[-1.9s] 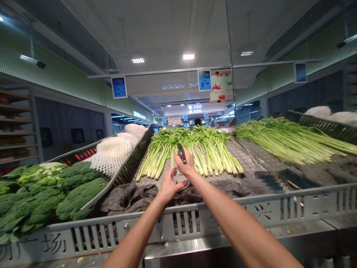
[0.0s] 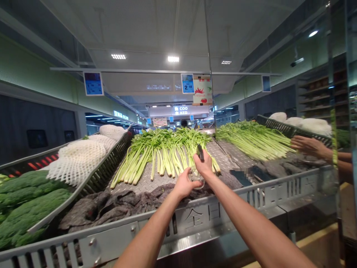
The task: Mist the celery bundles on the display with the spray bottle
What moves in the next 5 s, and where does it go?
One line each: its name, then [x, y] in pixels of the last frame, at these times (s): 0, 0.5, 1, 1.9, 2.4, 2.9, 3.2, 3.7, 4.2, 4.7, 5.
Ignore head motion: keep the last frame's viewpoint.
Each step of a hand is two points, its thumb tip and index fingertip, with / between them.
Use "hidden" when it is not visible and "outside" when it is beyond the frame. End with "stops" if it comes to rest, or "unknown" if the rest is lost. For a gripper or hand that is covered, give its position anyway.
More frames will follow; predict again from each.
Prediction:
clear spray bottle with black trigger head: [197, 168] [204, 170] [211, 171] [202, 167] [192, 169] [178, 167] [172, 170] [163, 170] [152, 176] [158, 161] [169, 159]
left hand: [202, 184]/[192, 168] [209, 186]/[198, 169] [216, 189]/[205, 171] [206, 182]/[195, 166] [196, 183]/[186, 170] [184, 183]/[174, 169] [177, 185]/[168, 172] [167, 184]/[160, 173] [158, 189]/[149, 181] [162, 177]/[155, 164] [174, 173]/[165, 161]
right hand: [196, 155]/[196, 155] [203, 156]/[203, 157] [209, 158]/[209, 157] [200, 153]/[201, 153] [188, 154]/[189, 156] [175, 154]/[177, 154] [169, 157]/[171, 156] [160, 156]/[161, 156] [146, 161]/[147, 162] [154, 149]/[155, 149] [165, 147]/[167, 147]

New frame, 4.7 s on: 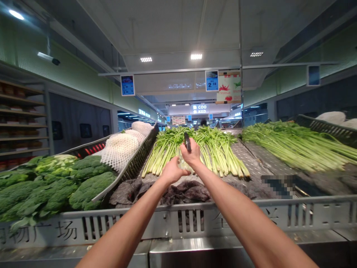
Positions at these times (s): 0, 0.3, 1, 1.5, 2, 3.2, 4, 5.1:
clear spray bottle with black trigger head: [186, 156] [196, 156] [212, 161] [214, 162] [219, 163] stops
left hand: [190, 173]/[182, 160] [201, 170]/[191, 157] [216, 174]/[208, 161] [217, 176]/[208, 162] [222, 177]/[211, 161] [224, 181]/[212, 166] [223, 182]/[214, 168] [223, 181]/[212, 164]
right hand: [183, 145]/[184, 145] [193, 144]/[194, 143] [210, 152]/[210, 149] [213, 152]/[213, 151] [218, 152]/[219, 152] [216, 155]/[216, 154] [215, 155]/[215, 155] [219, 154]/[220, 153]

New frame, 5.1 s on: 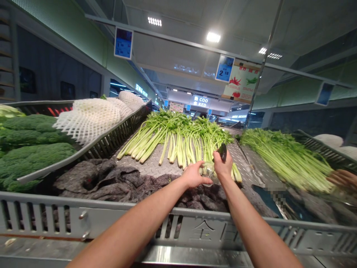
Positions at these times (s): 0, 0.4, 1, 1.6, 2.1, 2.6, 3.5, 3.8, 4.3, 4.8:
clear spray bottle with black trigger head: [213, 166] [212, 166] [208, 169] [210, 168] [212, 169] [227, 177] [220, 169] [219, 169] [206, 163] [190, 165]
left hand: [214, 184]/[204, 161] [213, 185]/[204, 163] [214, 192]/[202, 173] [214, 187]/[203, 165] [215, 188]/[205, 165] [230, 196]/[217, 173] [221, 187]/[211, 164] [220, 188]/[211, 164] [208, 184]/[197, 159] [191, 188]/[182, 164]
right hand: [216, 152]/[217, 151] [216, 153]/[216, 153] [205, 158]/[203, 154] [211, 154]/[209, 151] [213, 154]/[213, 154] unknown

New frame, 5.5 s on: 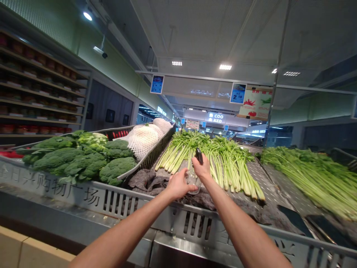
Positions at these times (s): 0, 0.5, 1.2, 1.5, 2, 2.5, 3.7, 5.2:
clear spray bottle with black trigger head: [195, 173] [190, 176] [234, 190] [233, 192] [260, 202] [258, 196] [241, 194] [242, 194]
left hand: [198, 188]/[189, 170] [195, 196]/[185, 179] [197, 169]/[192, 163] [198, 170]/[195, 165] [201, 173]/[199, 169] [198, 171]/[193, 165] [197, 171]/[194, 166] [200, 174]/[197, 169]
right hand: [194, 157]/[195, 159] [188, 163]/[187, 164] [234, 174]/[232, 173] [232, 177]/[230, 175] [260, 185]/[261, 186] [259, 183]/[258, 181] [241, 180]/[240, 178] [243, 180]/[242, 179]

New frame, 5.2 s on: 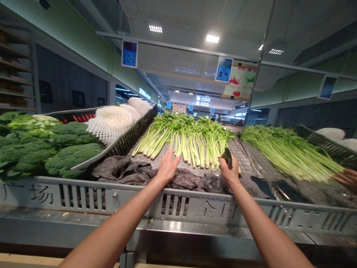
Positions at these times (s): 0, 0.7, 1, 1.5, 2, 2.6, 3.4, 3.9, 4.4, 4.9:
left hand: [178, 156]/[176, 152] [178, 156]/[176, 151] [178, 155]/[175, 151] [179, 157]/[176, 151] [185, 160]/[181, 150] [200, 163]/[195, 153] unknown

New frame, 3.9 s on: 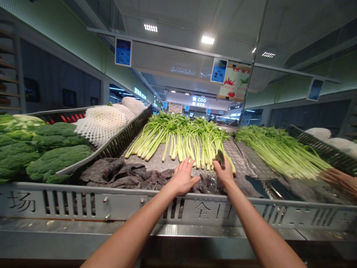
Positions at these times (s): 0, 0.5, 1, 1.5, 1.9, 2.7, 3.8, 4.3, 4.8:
clear spray bottle with black trigger head: [215, 173] [217, 173] [216, 173] [219, 172] [218, 171] [211, 165] [193, 166] [180, 156] [171, 159]
right hand: [215, 160]/[215, 159] [218, 160]/[217, 158] [218, 160]/[219, 157] [223, 159]/[222, 156] [221, 158]/[222, 155] [211, 152]/[211, 149] [192, 154]/[192, 153] [180, 142]/[180, 142] [170, 145]/[170, 145]

